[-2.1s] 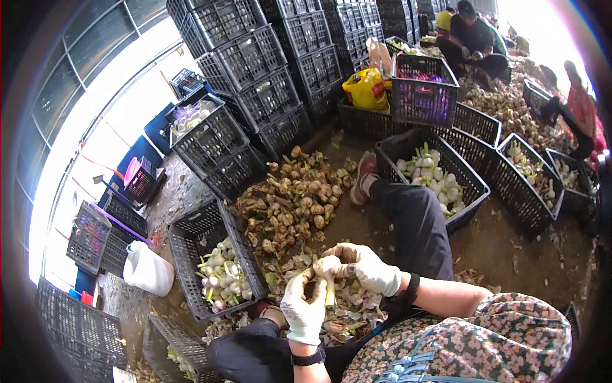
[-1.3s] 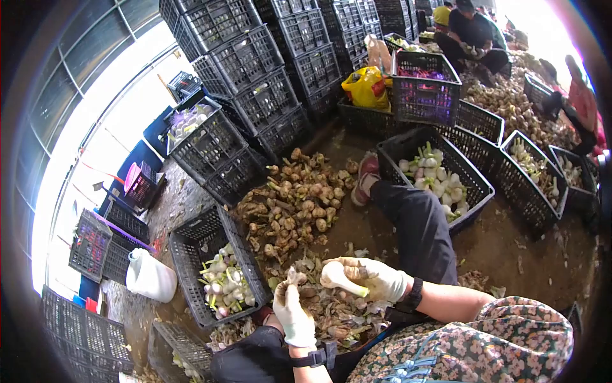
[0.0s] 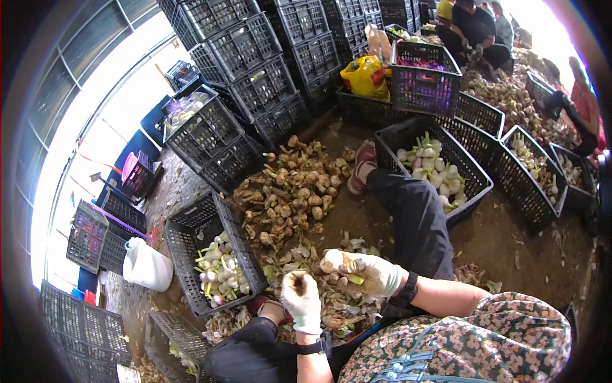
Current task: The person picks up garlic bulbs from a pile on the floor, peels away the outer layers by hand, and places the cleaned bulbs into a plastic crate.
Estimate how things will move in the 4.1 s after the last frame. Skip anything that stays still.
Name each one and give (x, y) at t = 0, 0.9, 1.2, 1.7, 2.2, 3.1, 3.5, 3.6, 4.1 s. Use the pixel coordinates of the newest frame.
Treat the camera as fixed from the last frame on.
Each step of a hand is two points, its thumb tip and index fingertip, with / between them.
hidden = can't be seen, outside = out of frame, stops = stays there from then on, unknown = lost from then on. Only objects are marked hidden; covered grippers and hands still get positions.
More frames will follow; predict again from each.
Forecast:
garlic bulb with green stem: (334, 261) (328, 264) (336, 246) (367, 217) (320, 260) hidden hidden hidden hidden
left hand: (308, 274)/(307, 272) (315, 271)/(310, 270) (284, 267)/(282, 267) (362, 297)/(354, 291) (293, 271)/(307, 263) (189, 293)/(196, 275) unknown
right hand: (345, 268)/(328, 261) (338, 280)/(324, 250) (355, 254)/(331, 248) (371, 212)/(355, 208) (323, 274)/(315, 244) (315, 209)/(318, 204) (422, 91)/(407, 88) (380, 77)/(368, 77) (276, 190)/(277, 187)

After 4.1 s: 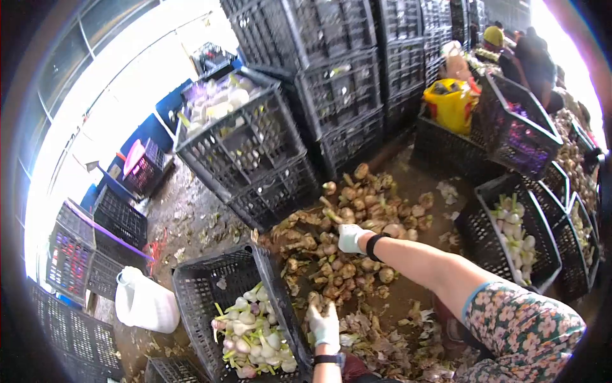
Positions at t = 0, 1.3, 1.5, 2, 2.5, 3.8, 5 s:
left hand: (332, 304)/(315, 300) (321, 228)/(309, 212) (337, 185)/(330, 172) (357, 199)/(346, 189) (375, 247)/(365, 235) (365, 279)/(359, 271) unknown
right hand: (344, 246)/(343, 239) (361, 187)/(354, 175) (369, 211)/(356, 202) (369, 189)/(366, 182) (380, 237)/(367, 232) (386, 243)/(378, 242) unknown

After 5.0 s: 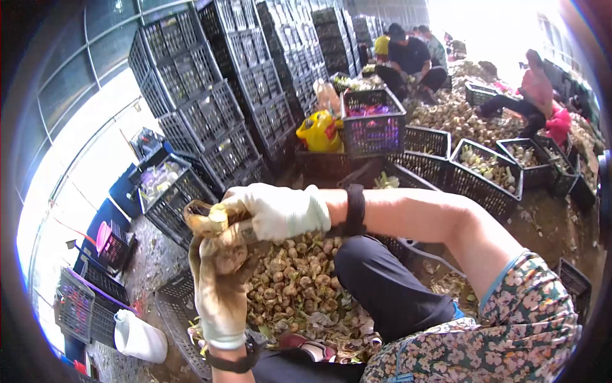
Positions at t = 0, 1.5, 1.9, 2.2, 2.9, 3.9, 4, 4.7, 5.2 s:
large garlic bulb with green stem: (227, 249) (320, 315) (331, 304) (335, 311) (323, 332) (326, 338) (326, 338) (305, 340) (370, 228)
left hand: (200, 256)/(205, 230) (337, 325)/(297, 315) (343, 306)/(316, 299) (351, 311)/(318, 303) (340, 334)/(305, 314) (340, 339)/(310, 323) (340, 339)/(311, 324) (289, 348)/(286, 332) (292, 335)/(283, 329)
right hand: (240, 231)/(215, 224) (342, 304)/(321, 302) (352, 292)/(338, 287) (355, 302)/(345, 305) (334, 323)/(322, 316) (334, 334)/(333, 326) (334, 332)/(332, 324) (340, 314)/(333, 307) (355, 241)/(343, 243)

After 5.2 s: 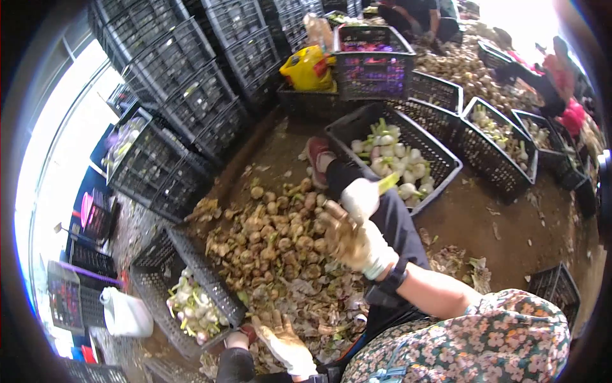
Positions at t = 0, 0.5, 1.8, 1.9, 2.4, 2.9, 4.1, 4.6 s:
garlic bulb with green stem: hidden hidden (286, 320) (283, 322) (284, 322) (281, 323) (293, 333) (294, 328)
left hand: (261, 330)/(254, 315) (269, 318)/(260, 314) (300, 323)/(271, 315) (298, 325)/(269, 317) (284, 330)/(268, 322) (281, 329)/(266, 323) (308, 331)/(272, 316) (309, 330)/(275, 314)
right hand: (340, 213)/(325, 215) (297, 262)/(287, 257) (283, 318)/(281, 315) (288, 320)/(283, 318) (294, 320)/(287, 315) (304, 313)/(283, 312) (305, 325)/(269, 308) (299, 325)/(266, 299)

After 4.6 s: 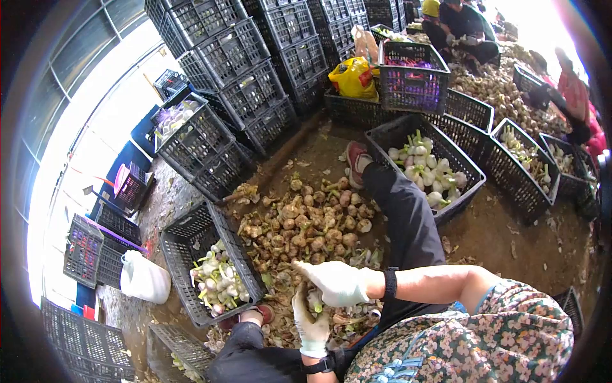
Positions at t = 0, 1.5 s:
garlic bulb with green stem: (315, 300) (299, 298)
left hand: (329, 304)/(300, 283) (290, 304)/(286, 294)
right hand: (322, 294)/(296, 264) (334, 276)/(317, 243)

